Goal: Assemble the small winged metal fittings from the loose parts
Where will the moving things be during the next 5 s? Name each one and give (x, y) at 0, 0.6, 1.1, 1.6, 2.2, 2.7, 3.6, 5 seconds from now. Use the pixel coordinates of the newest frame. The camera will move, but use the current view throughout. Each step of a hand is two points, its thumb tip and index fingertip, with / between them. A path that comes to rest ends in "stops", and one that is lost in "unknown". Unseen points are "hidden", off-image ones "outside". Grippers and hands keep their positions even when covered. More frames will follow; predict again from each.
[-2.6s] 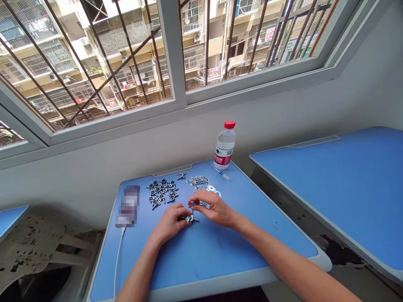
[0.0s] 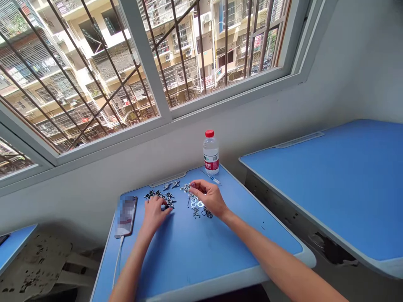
small screwdriver: (190, 197) (191, 198) (197, 194) (203, 197) hidden hidden hidden hidden
winged metal fitting: (166, 206) (174, 221) (176, 222) (178, 224) stops
left hand: (168, 207)/(167, 206) (176, 222)/(175, 216) (179, 227)/(177, 219) (180, 226)/(180, 224) stops
right hand: (189, 189)/(190, 189) (188, 188)/(190, 189) (192, 186)/(193, 186) (194, 184)/(195, 184) (194, 189)/(197, 191) (195, 194)/(195, 197) (188, 225)/(187, 229) (207, 214)/(203, 213)

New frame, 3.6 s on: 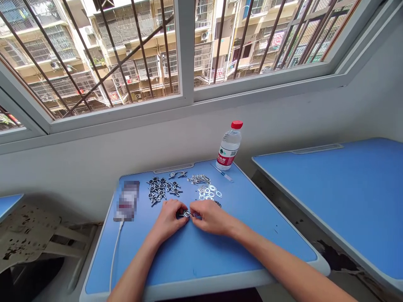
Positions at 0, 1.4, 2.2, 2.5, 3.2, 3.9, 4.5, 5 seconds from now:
right hand: (196, 216)/(195, 220) (217, 208)/(213, 206) (214, 208)/(215, 209) (201, 211)/(200, 214) (193, 214)/(191, 217) (201, 191)/(201, 195) (215, 187)/(214, 190) (215, 193)/(211, 192)

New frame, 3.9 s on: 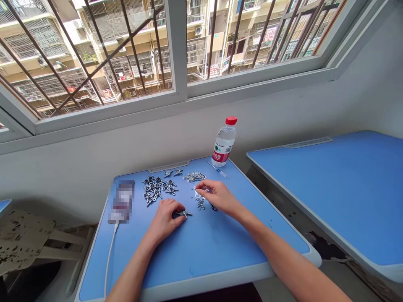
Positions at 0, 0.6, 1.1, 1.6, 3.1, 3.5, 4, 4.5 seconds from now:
small screwdriver: hidden hidden hidden hidden (201, 202) (201, 206) (199, 212) (198, 213)
flat silver cover plate: hidden hidden (208, 187) (208, 187) (185, 208) (183, 211) hidden hidden
left hand: (183, 215)/(185, 213) (181, 216)/(185, 214) (181, 217)/(184, 213) (181, 217)/(184, 213) (183, 210)/(181, 219) (185, 216)/(183, 226) (175, 211)/(183, 209) (178, 218)/(187, 211)
right hand: (196, 189)/(197, 193) (210, 184)/(209, 187) (211, 190)/(207, 189) (211, 192)/(208, 191) (188, 205)/(188, 209) (193, 212)/(193, 216) (195, 215)/(192, 221) (190, 211)/(191, 216)

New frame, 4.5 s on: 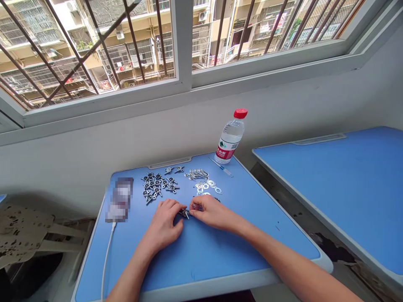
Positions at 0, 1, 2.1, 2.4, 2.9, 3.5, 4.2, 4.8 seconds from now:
small screwdriver: (200, 214) (198, 216) (214, 199) (213, 197) (213, 196) (201, 219) (197, 220) (206, 199)
winged metal fitting: (184, 213) (187, 216) (188, 216) stops
left hand: (178, 218)/(188, 210) (186, 217)/(188, 214) (186, 215)/(190, 215) (186, 216)/(191, 216) (186, 216)/(190, 216) (187, 221)/(190, 220) stops
right hand: (192, 211)/(192, 216) (199, 216)/(200, 222) (215, 199)/(215, 206) (212, 195)/(209, 201) (212, 195)/(209, 200) (201, 216)/(195, 221) (198, 213)/(196, 221) (199, 188)/(200, 203)

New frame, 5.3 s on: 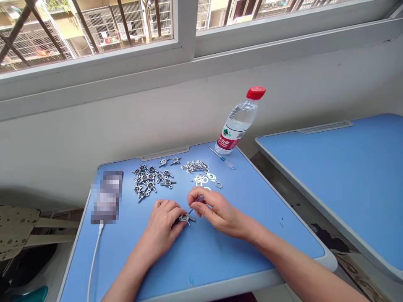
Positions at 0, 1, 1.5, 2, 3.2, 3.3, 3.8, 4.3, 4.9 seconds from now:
right hand: (193, 202)/(193, 210) (188, 208)/(177, 204) (193, 206)/(180, 202) (194, 206)/(179, 199) (193, 206)/(179, 203) (192, 206)/(181, 203) (190, 203)/(182, 199) (193, 207)/(179, 200) (193, 204)/(187, 203)

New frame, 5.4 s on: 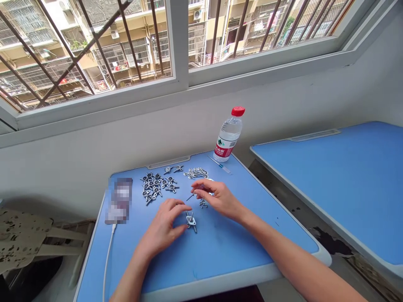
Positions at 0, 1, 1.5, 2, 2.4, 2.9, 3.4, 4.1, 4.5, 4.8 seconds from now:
small screwdriver: (196, 193) (200, 190) (205, 202) (199, 212) (199, 212) hidden hidden hidden hidden hidden
winged metal fitting: (191, 221) (193, 226) (193, 230) (193, 230) (193, 228) (189, 224) stops
left hand: (183, 224)/(193, 214) (192, 230)/(193, 227) (191, 232)/(193, 230) (190, 232)/(193, 230) (190, 231)/(193, 229) (186, 225)/(189, 227) stops
right hand: (194, 191)/(191, 190) (201, 189)/(196, 188) (205, 202)/(200, 205) (199, 211)/(193, 217) (198, 211)/(194, 217) (216, 194)/(209, 200) (209, 203)/(210, 210) (209, 208)/(205, 215) (193, 220)/(189, 224) (193, 219)/(191, 226)

